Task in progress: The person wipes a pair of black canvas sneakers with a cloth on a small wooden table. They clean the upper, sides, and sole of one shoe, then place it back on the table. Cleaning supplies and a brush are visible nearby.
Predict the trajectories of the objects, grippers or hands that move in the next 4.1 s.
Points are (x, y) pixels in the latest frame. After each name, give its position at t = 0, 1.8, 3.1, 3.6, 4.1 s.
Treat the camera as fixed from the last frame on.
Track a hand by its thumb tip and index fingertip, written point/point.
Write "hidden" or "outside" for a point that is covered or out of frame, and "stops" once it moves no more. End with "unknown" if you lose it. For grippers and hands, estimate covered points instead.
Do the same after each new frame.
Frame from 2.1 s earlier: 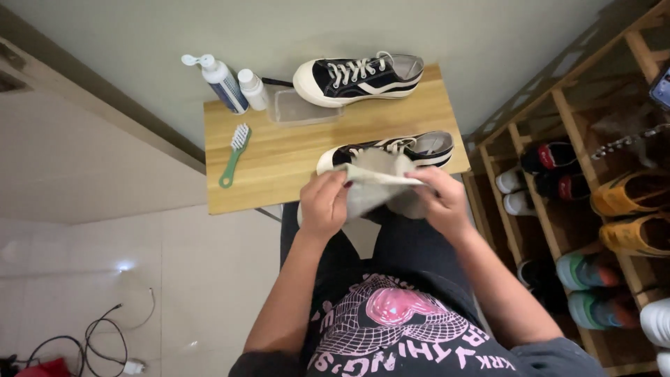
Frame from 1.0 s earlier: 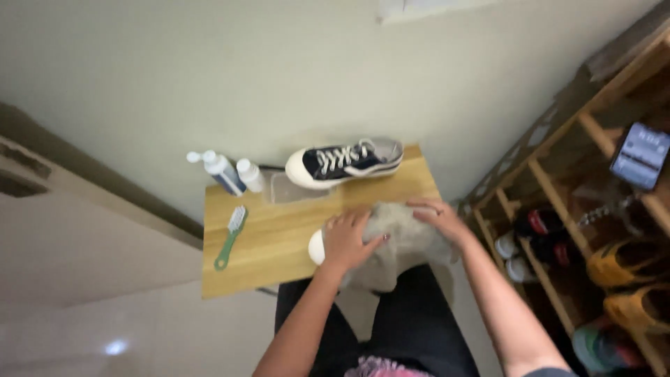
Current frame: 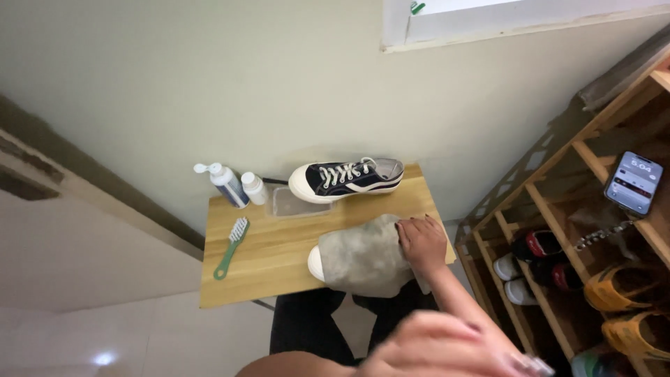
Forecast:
grey cleaning cloth: (366, 257) (432, 286) (403, 249) (420, 314) (437, 282)
black canvas sneaker: (316, 263) (316, 263) (316, 263) (379, 234) (397, 222)
left hand: outside/(454, 309) (436, 275)/(435, 234) (399, 253)/(397, 236) (355, 285)/(348, 242) (364, 277)/(349, 232)
right hand: (397, 226)/(400, 223) (427, 229)/(429, 237) (416, 229)/(416, 238) (443, 325)/(439, 312) (449, 278)/(469, 267)

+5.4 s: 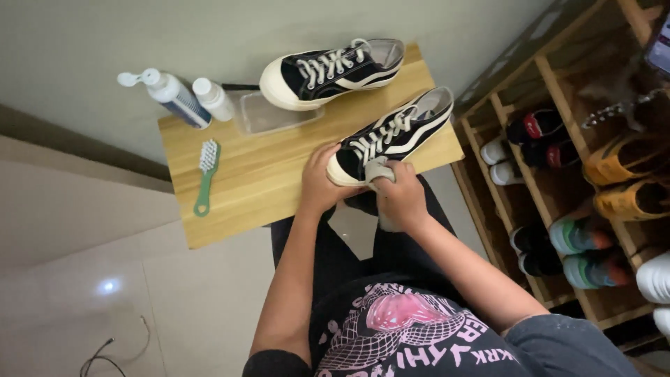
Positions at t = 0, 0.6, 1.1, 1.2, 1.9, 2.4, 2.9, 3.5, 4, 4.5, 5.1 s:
grey cleaning cloth: (380, 178) (418, 177) (423, 174) (437, 157) (414, 180) (449, 150) (392, 209) (469, 145) (483, 223) (460, 234) (455, 175)
black canvas sneaker: (393, 137) (400, 138) (404, 136) (403, 136) (393, 138) (390, 140) (394, 137) (392, 140) (385, 159) (377, 167) (377, 161)
left hand: (365, 186)/(340, 143) (367, 190)/(342, 145) (369, 189)/(345, 144) (370, 189)/(345, 144) (366, 190)/(341, 145) (362, 190)/(338, 147) (364, 187)/(340, 144) (358, 188)/(338, 141) (345, 168)/(318, 138) (396, 219)/(357, 188) (346, 193)/(339, 170)
right hand: (387, 182)/(388, 180) (420, 160)/(420, 161) (430, 160)/(430, 152) (445, 148)/(452, 132) (426, 156)/(432, 138) (458, 129)/(464, 116) (401, 189)/(401, 178) (466, 126)/(458, 99) (478, 211)/(455, 187) (453, 231)/(425, 211) (452, 160)/(454, 133)

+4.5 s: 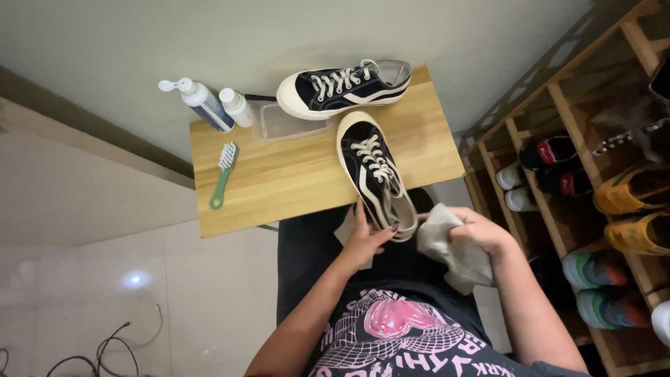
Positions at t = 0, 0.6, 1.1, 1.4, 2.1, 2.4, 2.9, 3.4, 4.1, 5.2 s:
grey cleaning cloth: (452, 247) (455, 191) (390, 192) (395, 197) (404, 179) (411, 154) (413, 225) (410, 233) (403, 219) (416, 172)
black canvas sneaker: (376, 176) (375, 170) (374, 160) (367, 156) (365, 155) (370, 162) (377, 168) (371, 172) (371, 172) (374, 153)
left hand: (392, 227)/(359, 196) (345, 198)/(342, 178) (331, 180)/(336, 175) (322, 176)/(329, 184) (321, 174)/(328, 182) (325, 178)/(328, 179) (342, 181)/(342, 173) (406, 247)/(404, 207) (408, 242)/(403, 208) (319, 178)/(320, 184)
right hand: (445, 243)/(420, 222) (451, 176)/(456, 150) (390, 204)/(393, 191) (412, 187)/(414, 178) (414, 168)/(416, 154) (412, 166)/(412, 152) (419, 208)/(417, 200) (409, 244)/(408, 232) (400, 228)/(414, 196) (397, 173)/(416, 146)

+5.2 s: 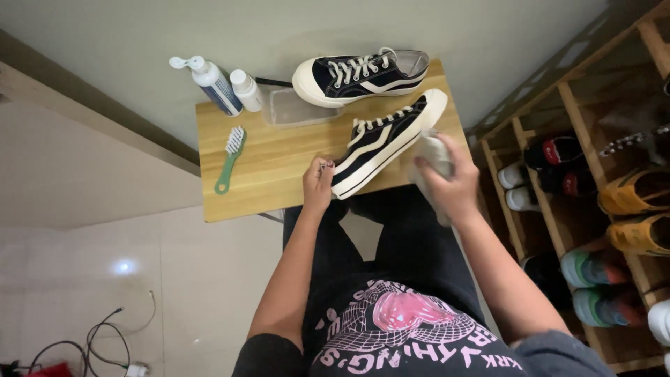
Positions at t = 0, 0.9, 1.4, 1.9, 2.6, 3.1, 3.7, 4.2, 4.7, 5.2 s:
grey cleaning cloth: (433, 162) (354, 177) (354, 181) (347, 183) (341, 195) (354, 182) (373, 176) (348, 184) (344, 186) (409, 182)
left hand: (330, 165)/(330, 172) (356, 187)/(329, 158) (354, 187)/(330, 157) (350, 185)/(330, 157) (352, 186)/(332, 158) (350, 189)/(331, 157) (356, 196)/(339, 168) (356, 197)/(341, 170) (355, 200)/(343, 170) (359, 200)/(351, 176)
right hand: (414, 162)/(435, 135) (358, 189)/(349, 166) (358, 196)/(349, 173) (351, 196)/(340, 181) (349, 204)/(334, 193) (358, 196)/(344, 178) (378, 186)/(367, 163) (360, 195)/(348, 172) (356, 199)/(345, 176) (401, 165)/(392, 141)

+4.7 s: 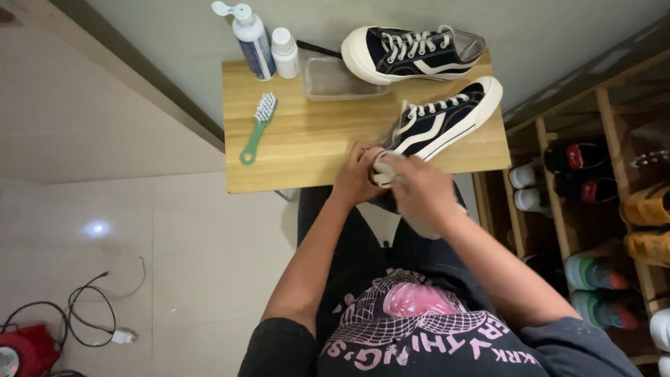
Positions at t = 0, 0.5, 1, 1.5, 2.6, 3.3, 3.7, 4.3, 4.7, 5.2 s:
grey cleaning cloth: (385, 168) (453, 169) (411, 160) (374, 167) (459, 133) (448, 144) (473, 128) (412, 156) (412, 144) (435, 145)
black canvas sneaker: (437, 128) (435, 138) (435, 133) (434, 130) (432, 137) (432, 133) (427, 131) (420, 124) stops
left hand: (387, 183)/(382, 150) (391, 183)/(390, 157) (395, 179)/(376, 149) (388, 183)/(373, 146) (391, 179)/(381, 153) (384, 178)/(377, 148) (383, 178)/(373, 141) (386, 175)/(368, 134) (378, 159)/(362, 136) (380, 156)/(365, 138)
right hand: (398, 182)/(388, 157) (448, 152)/(441, 125) (410, 174)/(404, 148) (382, 179)/(361, 163) (460, 145)/(451, 119) (443, 153)/(446, 124) (470, 140)/(475, 110) (411, 165)/(411, 139) (408, 157)/(409, 137) (432, 155)/(431, 130)

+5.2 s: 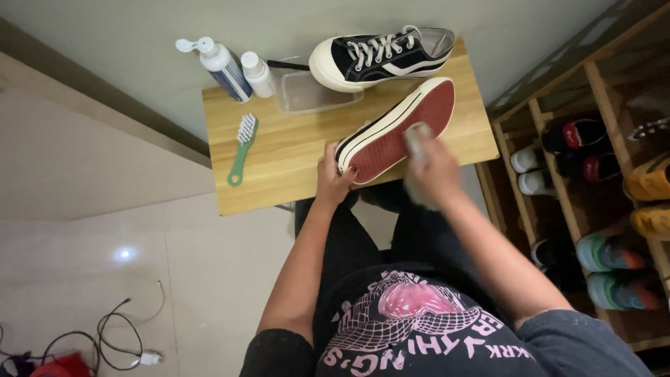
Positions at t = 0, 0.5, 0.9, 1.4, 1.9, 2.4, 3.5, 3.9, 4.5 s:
grey cleaning cloth: (416, 147) (413, 159) (382, 176) (384, 170) (379, 175) (381, 165) (427, 160) (410, 151) (454, 174)
left hand: (359, 165)/(346, 147) (349, 159)/(346, 146) (348, 158)/(344, 146) (354, 161)/(346, 146) (356, 161)/(349, 147) (353, 158)/(348, 147) (372, 169)/(357, 140) stops
right hand: (415, 157)/(410, 133) (412, 170)/(405, 147) (391, 191)/(378, 172) (386, 185)/(380, 161) (389, 187)/(374, 173) (388, 177)/(378, 162) (426, 171)/(422, 147) (413, 163)/(404, 139) (448, 158)/(447, 136)

